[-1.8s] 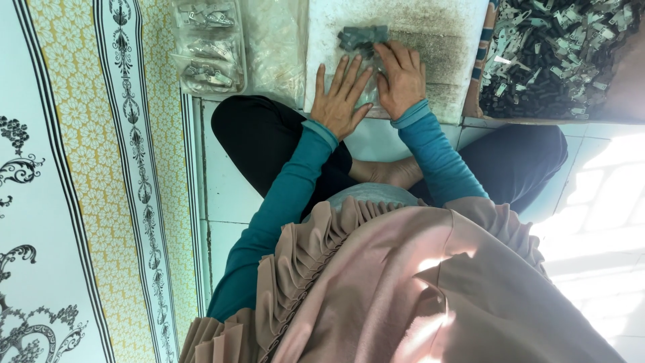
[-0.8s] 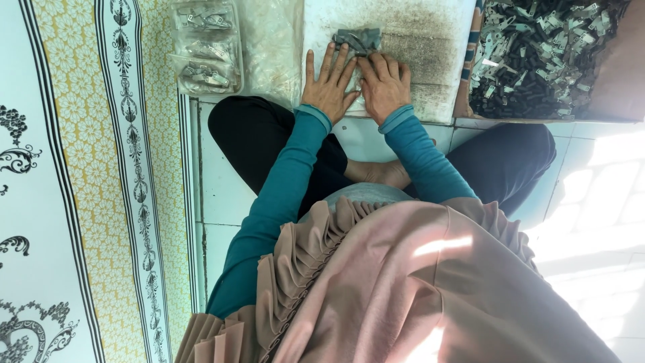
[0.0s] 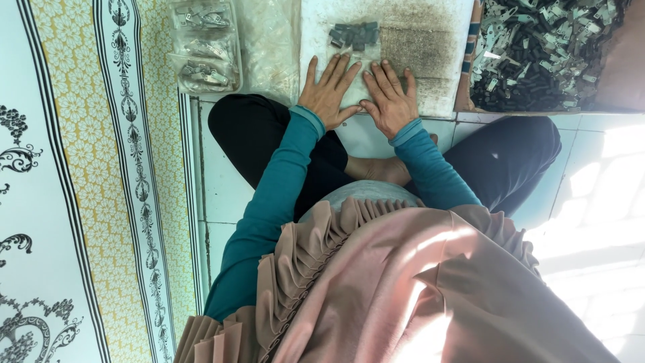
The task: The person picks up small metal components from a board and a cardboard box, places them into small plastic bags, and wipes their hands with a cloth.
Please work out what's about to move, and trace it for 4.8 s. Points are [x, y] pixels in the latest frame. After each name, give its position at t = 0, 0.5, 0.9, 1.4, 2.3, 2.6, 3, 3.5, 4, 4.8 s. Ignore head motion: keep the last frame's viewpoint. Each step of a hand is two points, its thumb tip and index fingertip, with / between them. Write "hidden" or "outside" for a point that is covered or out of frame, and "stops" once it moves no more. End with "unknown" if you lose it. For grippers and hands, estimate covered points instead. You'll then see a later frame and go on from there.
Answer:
left hand: [364, 107]/[359, 62] [356, 90]/[353, 53] [350, 84]/[348, 59] [353, 103]/[354, 81] [339, 73]/[335, 79] [326, 77]/[340, 58] [343, 82]/[340, 66] [346, 80]/[341, 69] [334, 58]/[332, 56] [343, 69]/[343, 46]
right hand: [360, 100]/[364, 70] [358, 94]/[363, 63] [357, 102]/[360, 73] [355, 106]/[358, 77] [371, 69]/[378, 72] [368, 66]/[380, 70] [370, 66]/[383, 72] [356, 85]/[358, 62] [370, 50]/[369, 46] [362, 42]/[365, 46]

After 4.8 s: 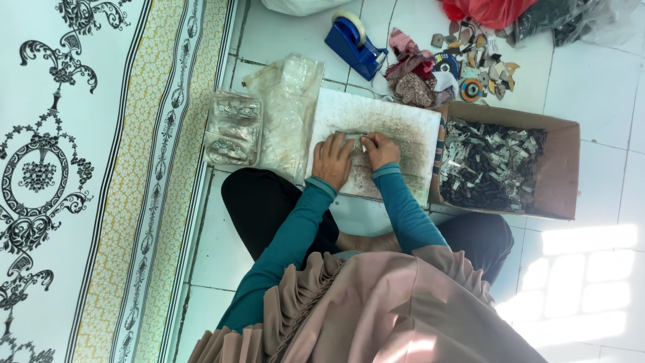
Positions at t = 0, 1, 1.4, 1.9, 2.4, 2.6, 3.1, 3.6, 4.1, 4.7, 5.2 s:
piece of clear tape: hidden hidden hidden hidden [381, 56] [381, 60] [378, 88] [374, 121] [358, 131] hidden hidden
left hand: [349, 154]/[352, 138] [360, 168]/[359, 139] [359, 168]/[358, 138] [357, 167]/[356, 138] [357, 167]/[356, 138] [356, 167]/[356, 139] [359, 168]/[358, 139] [362, 163]/[364, 136] [362, 164]/[362, 141] [360, 165]/[359, 144] [358, 164]/[366, 149]
right hand: [364, 136]/[366, 140] [389, 66]/[388, 63] [380, 53]/[380, 50] [376, 49]/[378, 51] [383, 62]/[384, 65] [383, 65]/[384, 67] [385, 73]/[392, 71] [377, 116]/[376, 118] [360, 125]/[361, 125] [352, 125]/[365, 121] [368, 139]/[373, 129]

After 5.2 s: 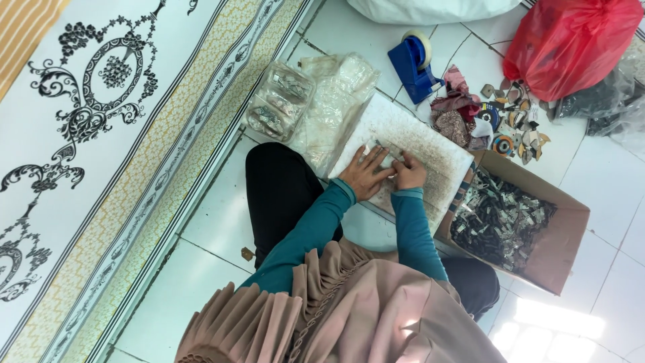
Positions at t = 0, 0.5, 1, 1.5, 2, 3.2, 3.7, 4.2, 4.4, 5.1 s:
small clear plastic bag of metal parts: [390, 157] [354, 170] [329, 152] [295, 105] [302, 92] [284, 97] stops
pink and red cloth: [457, 95] [457, 95] [457, 95] [457, 95] [457, 95] [512, 98] [443, 186] [471, 187] [486, 201] [447, 234]
left hand: [382, 179]/[396, 168] [347, 153]/[353, 162] [341, 137]/[319, 137] [286, 99]/[276, 81] [306, 101]/[303, 85] [442, 98]/[474, 116] [447, 139]/[491, 151] [463, 180]/[489, 190] [487, 234]/[490, 202] [441, 204]/[472, 216]
right hand: [395, 160]/[403, 152] [367, 180]/[361, 177] [345, 155]/[351, 139] [311, 110]/[309, 101] [331, 108]/[329, 93] [531, 118]/[528, 103] [411, 201]/[430, 164] [499, 185]/[511, 157] [516, 194]/[518, 167] [484, 216]/[471, 212]

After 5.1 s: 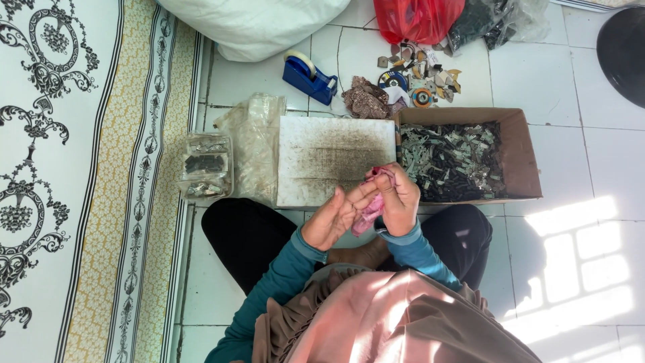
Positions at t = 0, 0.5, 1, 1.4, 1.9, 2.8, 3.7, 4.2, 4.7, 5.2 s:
pink and red cloth: [371, 205] [374, 208] [380, 203] [390, 200] [378, 204] [378, 192] [374, 189] [378, 188] [379, 192] [411, 185]
left hand: [335, 185]/[379, 179] [325, 191]/[376, 181] [360, 224]/[386, 186] [327, 207]/[390, 189] [361, 222]/[378, 194] [327, 203]/[367, 170] [312, 192]/[351, 160] [324, 185]/[367, 168] [330, 192]/[366, 171] [315, 183]/[367, 169]
right hand: [386, 174]/[378, 176] [386, 184]/[380, 162] [401, 179]/[390, 192] [415, 174]/[400, 186] [386, 186]/[384, 191] [373, 186]/[380, 175] [382, 185]/[381, 185] [398, 169]/[384, 188] [379, 182]/[383, 191] [395, 174]/[405, 153]

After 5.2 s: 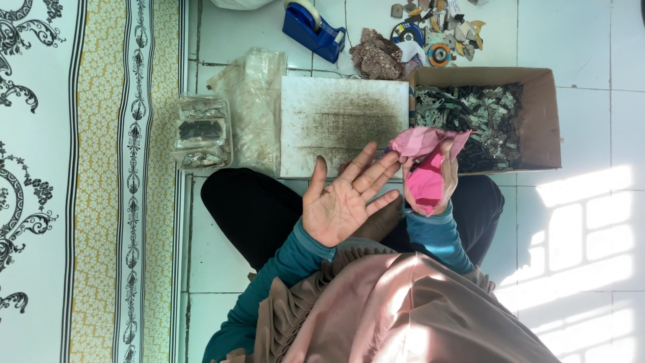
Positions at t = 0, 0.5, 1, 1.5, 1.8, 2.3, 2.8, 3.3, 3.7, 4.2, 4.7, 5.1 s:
pink and red cloth: [424, 163] [409, 152] [392, 165] [393, 169] [395, 171] [395, 171] [386, 169] [415, 155] [376, 181] [397, 162] [371, 185] [346, 157]
left hand: [318, 161]/[376, 145] [321, 165]/[383, 152] [315, 160]/[373, 145] [322, 169]/[351, 130] [326, 179]/[344, 131] [310, 165]/[344, 132] [299, 160]/[341, 134] [298, 160]/[340, 136] [297, 167]/[320, 131] [312, 183]/[311, 134] [281, 146]/[307, 114] [297, 140]/[336, 117]
right hand: [407, 150]/[421, 126] [413, 133]/[394, 150] [385, 156]/[384, 158] [394, 151]/[388, 159] [404, 148]/[394, 158] [384, 168]/[382, 166] [373, 171]/[367, 162] [445, 132]/[404, 139] [363, 174]/[363, 168] [406, 138]/[402, 125] [368, 197]/[366, 166] [336, 183]/[325, 147]

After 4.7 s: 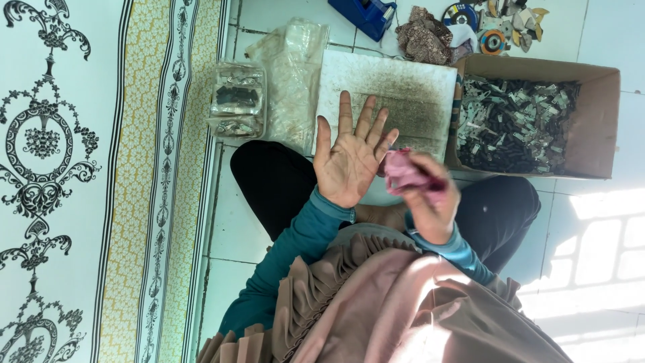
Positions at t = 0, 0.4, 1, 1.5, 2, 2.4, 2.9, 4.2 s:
pink and red cloth: [407, 173] [385, 141] [422, 169] [384, 166] [431, 153] [446, 146] [381, 156] [370, 141]
left hand: [318, 123]/[347, 93] [335, 118]/[378, 98] [365, 154]/[390, 209] [391, 178]/[404, 235] [360, 159]/[364, 147] [372, 163]/[367, 168] [362, 169]/[368, 150] [341, 134]/[358, 140]
right hand: [403, 185]/[404, 153] [371, 167]/[364, 128] [444, 155]/[406, 137] [390, 141]/[376, 159] [482, 125]/[422, 111] [501, 122]/[453, 101] [492, 131]/[443, 102] [398, 173]/[370, 138]

